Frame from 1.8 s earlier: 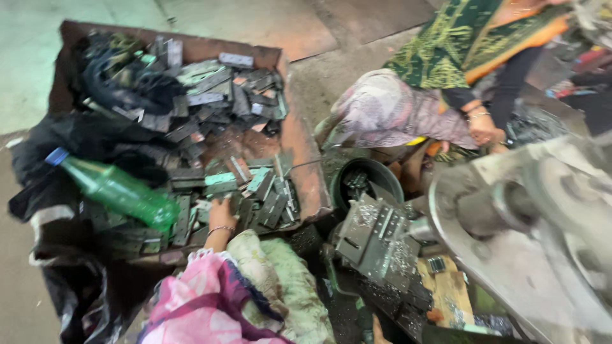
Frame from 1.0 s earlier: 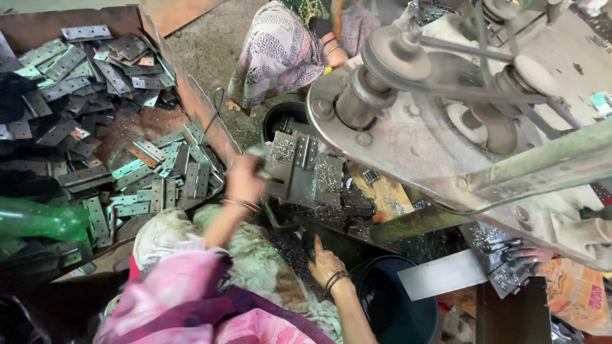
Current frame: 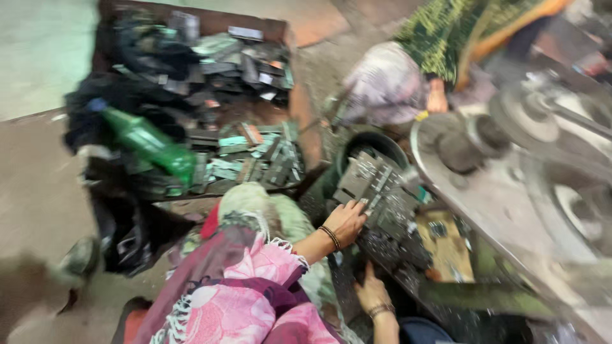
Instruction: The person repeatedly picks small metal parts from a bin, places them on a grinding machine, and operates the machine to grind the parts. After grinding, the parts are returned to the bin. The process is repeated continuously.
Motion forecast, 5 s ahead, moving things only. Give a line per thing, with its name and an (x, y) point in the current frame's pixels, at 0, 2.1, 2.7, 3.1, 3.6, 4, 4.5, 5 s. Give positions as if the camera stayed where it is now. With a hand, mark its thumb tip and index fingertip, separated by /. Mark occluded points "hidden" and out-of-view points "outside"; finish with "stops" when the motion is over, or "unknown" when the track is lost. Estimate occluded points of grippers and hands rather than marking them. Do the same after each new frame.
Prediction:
green plastic bottle: (148, 143) (155, 147) (160, 131) (210, 211) (210, 299) (188, 299) (152, 240) (156, 158)
black cloth: (120, 107) (135, 105) (129, 83) (187, 155) (203, 237) (179, 242) (88, 243) (110, 169)
machine lever with dark green grip: (359, 268) (363, 269) (355, 261) (351, 258) (351, 257) (352, 257) (355, 259) (357, 260)
left hand: (354, 227)/(363, 215) (116, 126)/(125, 125) (116, 103)/(123, 94) (157, 179)/(180, 162) (165, 278)/(186, 256) (137, 281)/(154, 259) (107, 217)/(122, 201) (137, 121)/(133, 119)
right hand: (355, 285)/(373, 259) (353, 289)/(371, 262) (352, 279)/(368, 257) (347, 275)/(363, 253) (347, 272)/(362, 251) (348, 273)/(363, 252) (352, 274)/(366, 252) (354, 275)/(368, 251)

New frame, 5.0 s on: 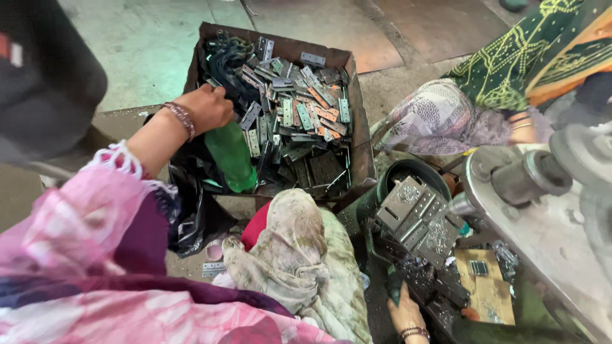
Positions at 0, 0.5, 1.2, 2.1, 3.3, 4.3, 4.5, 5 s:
green plastic bottle: (229, 151) (223, 127) (229, 98) (166, 123) (187, 146) (198, 153) stops
black cloth: (196, 153) (201, 138) (219, 126) (153, 137) (195, 127) (178, 127) stops
machine lever with dark green grip: (394, 286) hidden hidden hidden (396, 292) (395, 297) (394, 299) (391, 297)
steel hinge: hidden hidden hidden hidden hidden (255, 175) (264, 160) (263, 162)
left hand: (220, 117)/(217, 114) (214, 98)/(209, 98) (202, 60)/(194, 62) (118, 107)/(111, 96) (159, 116)/(156, 118) (244, 182)/(250, 169) (258, 186)/(259, 172) (263, 174)/(252, 157)

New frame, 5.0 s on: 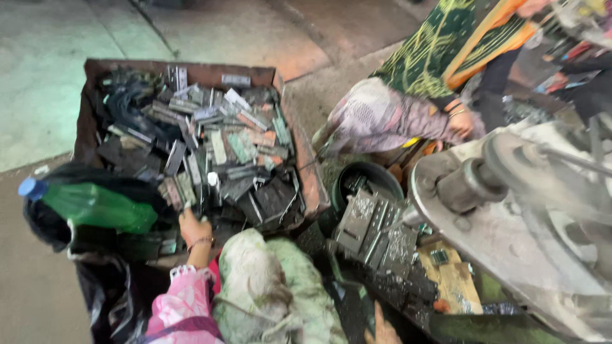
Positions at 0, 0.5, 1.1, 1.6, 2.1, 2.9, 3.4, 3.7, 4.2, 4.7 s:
machine lever with dark green grip: (367, 311) (363, 312) (356, 318) (357, 317) (360, 318) (357, 318) (347, 333) (353, 325) (344, 331) (354, 324)
steel hinge: (375, 248) (375, 248) (375, 248) (375, 248) (375, 248) (373, 239) (374, 236) (375, 237) (376, 232) (377, 231)
steel hinge: (203, 203) (229, 204) (324, 246) (309, 242) (261, 191) hidden hidden hidden hidden hidden
left hand: (205, 216)/(188, 200) (224, 208)/(215, 191) (323, 247)/(322, 225) (312, 237)/(308, 219) (266, 194)/(262, 182) (356, 270)/(366, 253) (364, 267)/(366, 250) (364, 269)/(366, 254) (367, 267)/(370, 250) (365, 254)/(363, 245)
right hand: (364, 329)/(378, 294) (358, 330)/(376, 300) (351, 341)/(370, 309) (350, 340)/(369, 306) (353, 337)/(371, 304) (352, 339)/(371, 311) outside/(363, 323) outside/(368, 319) (341, 342)/(362, 320) outside/(368, 319)

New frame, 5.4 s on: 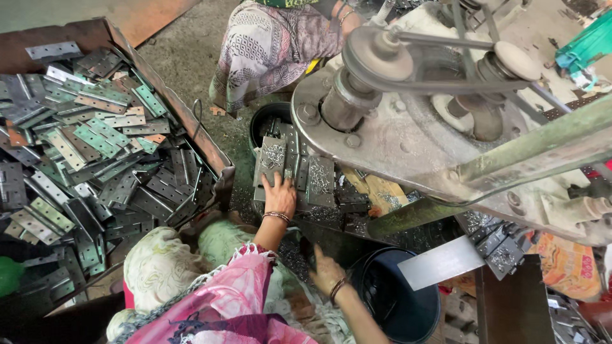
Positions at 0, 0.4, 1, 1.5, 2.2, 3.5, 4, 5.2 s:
machine lever with dark green grip: (307, 252) (305, 259) (302, 266) (302, 268) (301, 268) (320, 268) (320, 268) (303, 265)
steel hinge: (295, 169) (295, 167) (296, 168) (297, 160) (297, 155) (302, 201) (293, 191) (294, 169)
left hand: (294, 189)/(291, 185) (295, 194)/(290, 189) (294, 197)/(290, 192) (295, 185)/(290, 181) (293, 179)/(291, 173) (277, 202)/(274, 195) (270, 200)/(268, 182) (293, 190)/(290, 183)
right hand: (310, 274)/(318, 243) (307, 279)/(316, 248) (301, 282)/(313, 254) (302, 279)/(313, 248) (298, 275)/(310, 249) (316, 223)/(320, 209) (303, 209)/(299, 200) (302, 284)/(312, 253)

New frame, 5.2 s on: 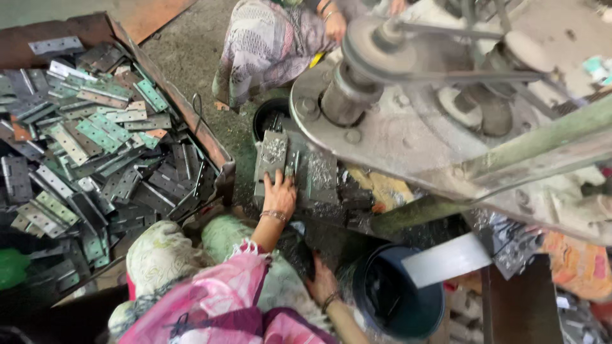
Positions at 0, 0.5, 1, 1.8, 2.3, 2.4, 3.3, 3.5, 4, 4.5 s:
machine lever with dark green grip: (306, 262) (305, 264) (308, 254) (303, 261) (318, 247) (317, 243) (314, 243) (310, 246) stops
steel hinge: (296, 164) (297, 162) (297, 156) (297, 150) stops
steel hinge: hidden hidden hidden hidden hidden (186, 156) (183, 165) (259, 193) (292, 189) (295, 185)
left hand: (296, 186)/(292, 179) (294, 188)/(292, 183) (294, 178)/(290, 174) (293, 177)/(291, 170) (231, 176)/(228, 163) (198, 174)/(194, 158) (171, 171)/(163, 164) (240, 187)/(235, 182) (285, 216)/(285, 198) (294, 207)/(293, 198)
right hand: (305, 281)/(315, 250) (305, 276)/(317, 248) (311, 275)/(320, 246) (299, 274)/(311, 249) (318, 260)/(325, 231) (317, 258)/(325, 228) (313, 260)/(323, 230) (310, 262)/(321, 233) stops

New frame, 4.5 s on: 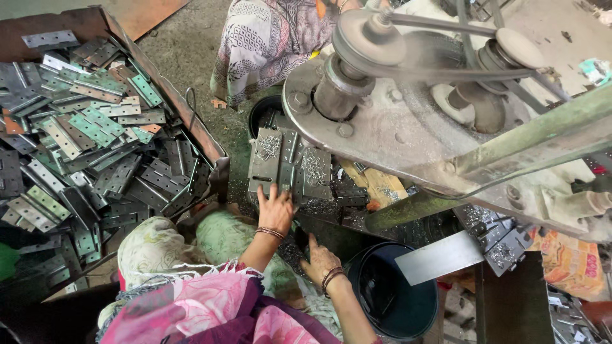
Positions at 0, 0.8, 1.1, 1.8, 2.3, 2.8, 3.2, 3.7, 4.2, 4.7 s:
machine lever with dark green grip: (302, 243) (300, 245) (294, 257) (299, 252) (298, 255) (295, 255) (302, 245) (302, 246) (314, 256) (314, 256)
steel hinge: (290, 182) (290, 171) (291, 167) (293, 159) (293, 154) (295, 148) (291, 168) (290, 184) (314, 191) (291, 183)
left hand: (289, 203)/(287, 194) (293, 197)/(289, 194) (291, 195)/(286, 190) (289, 179)/(286, 171) (287, 179)/(284, 171) (289, 172)/(287, 164) (286, 196)/(283, 190) (285, 204)/(286, 189) (296, 190)/(294, 187) (283, 204)/(284, 187)
right hand: (302, 262)/(313, 232) (307, 270)/(316, 238) (294, 270)/(307, 245) (305, 270)/(314, 240) (300, 273)/(312, 245) (293, 267)/(305, 243) (306, 260)/(315, 235) (305, 257)/(312, 233) (329, 199)/(336, 189) (295, 211)/(294, 199)

